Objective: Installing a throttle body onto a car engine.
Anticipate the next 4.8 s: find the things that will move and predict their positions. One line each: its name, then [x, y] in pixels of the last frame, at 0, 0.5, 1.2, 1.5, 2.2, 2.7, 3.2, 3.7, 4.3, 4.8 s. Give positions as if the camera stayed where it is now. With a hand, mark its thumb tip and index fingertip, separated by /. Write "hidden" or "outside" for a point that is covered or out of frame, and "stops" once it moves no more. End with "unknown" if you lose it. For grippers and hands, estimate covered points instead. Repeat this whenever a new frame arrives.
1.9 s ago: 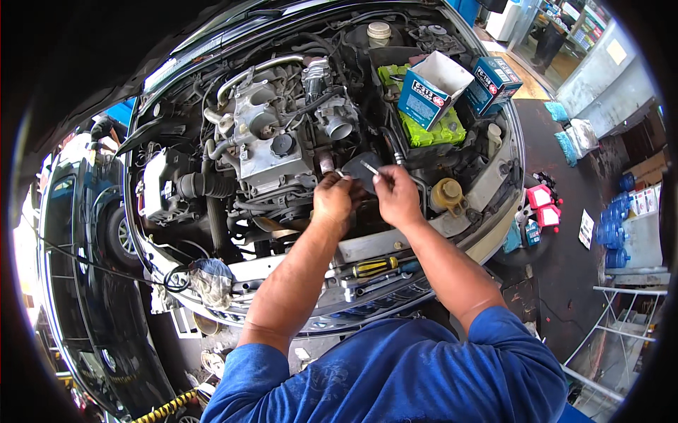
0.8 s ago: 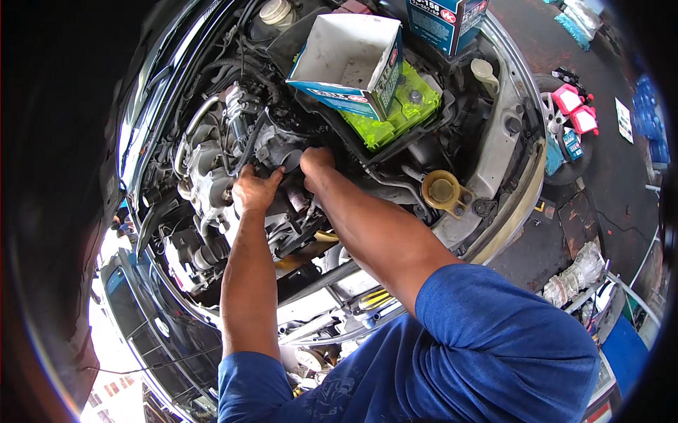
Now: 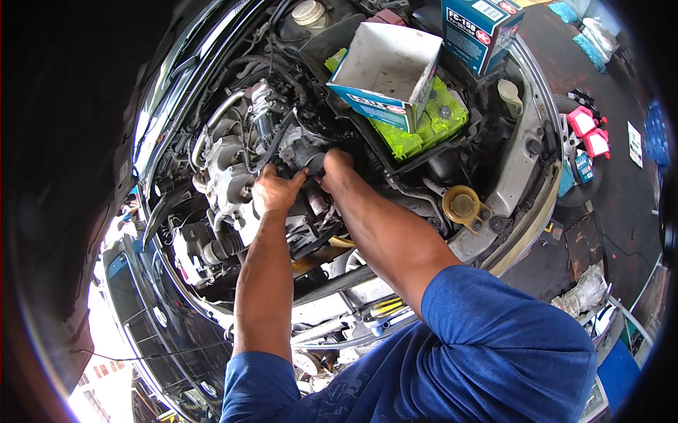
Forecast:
right hand: [317, 158]/[315, 160] [325, 151]/[321, 153] [324, 150]/[319, 151] [327, 152]/[322, 153] [328, 148]/[321, 148] stops

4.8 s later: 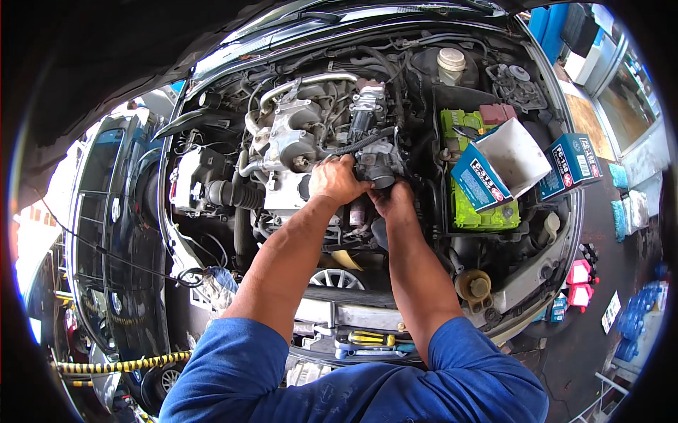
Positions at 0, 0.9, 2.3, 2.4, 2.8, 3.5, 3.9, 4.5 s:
left hand: [368, 184]/[346, 166] [371, 183]/[350, 164] [303, 167]/[290, 161] [304, 168]/[291, 161] [304, 167]/[292, 162] [304, 167]/[293, 161] [283, 157]/[275, 157] [362, 168]/[367, 174]
right hand: [393, 172]/[383, 166] [400, 173]/[387, 167] [382, 196]/[392, 193] [382, 195]/[391, 192] [381, 192]/[389, 189] [386, 209]/[396, 205] [500, 260]/[508, 260] [497, 267]/[506, 265]

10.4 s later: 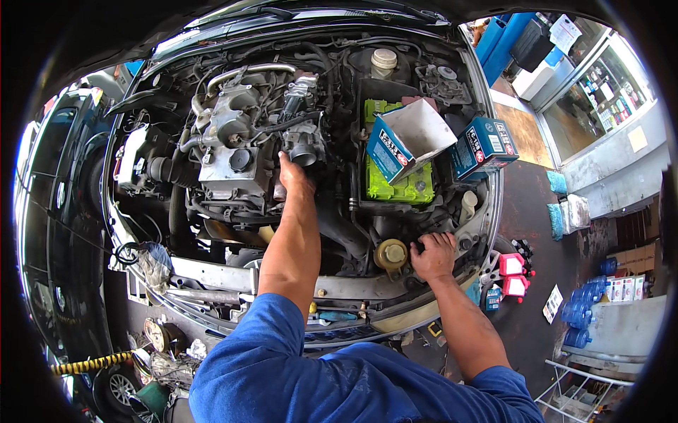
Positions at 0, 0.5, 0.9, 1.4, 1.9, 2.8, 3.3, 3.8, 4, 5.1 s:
left hand: [280, 151]/[295, 152] [281, 149]/[298, 154] [268, 153]/[279, 152] [160, 198]/[168, 197] [221, 232]/[209, 229] [223, 241]/[212, 241] stops

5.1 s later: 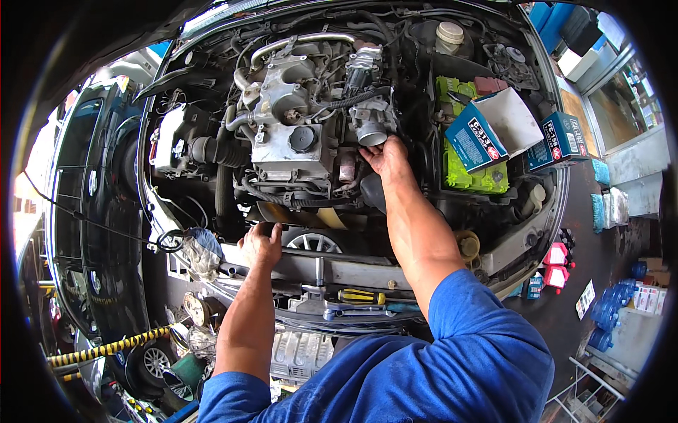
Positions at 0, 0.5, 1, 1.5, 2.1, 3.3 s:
right hand: [384, 135]/[378, 130] [383, 135]/[378, 131] [385, 134]/[378, 131] [389, 132]/[385, 130] [379, 119]/[382, 123] [388, 137]/[388, 143]

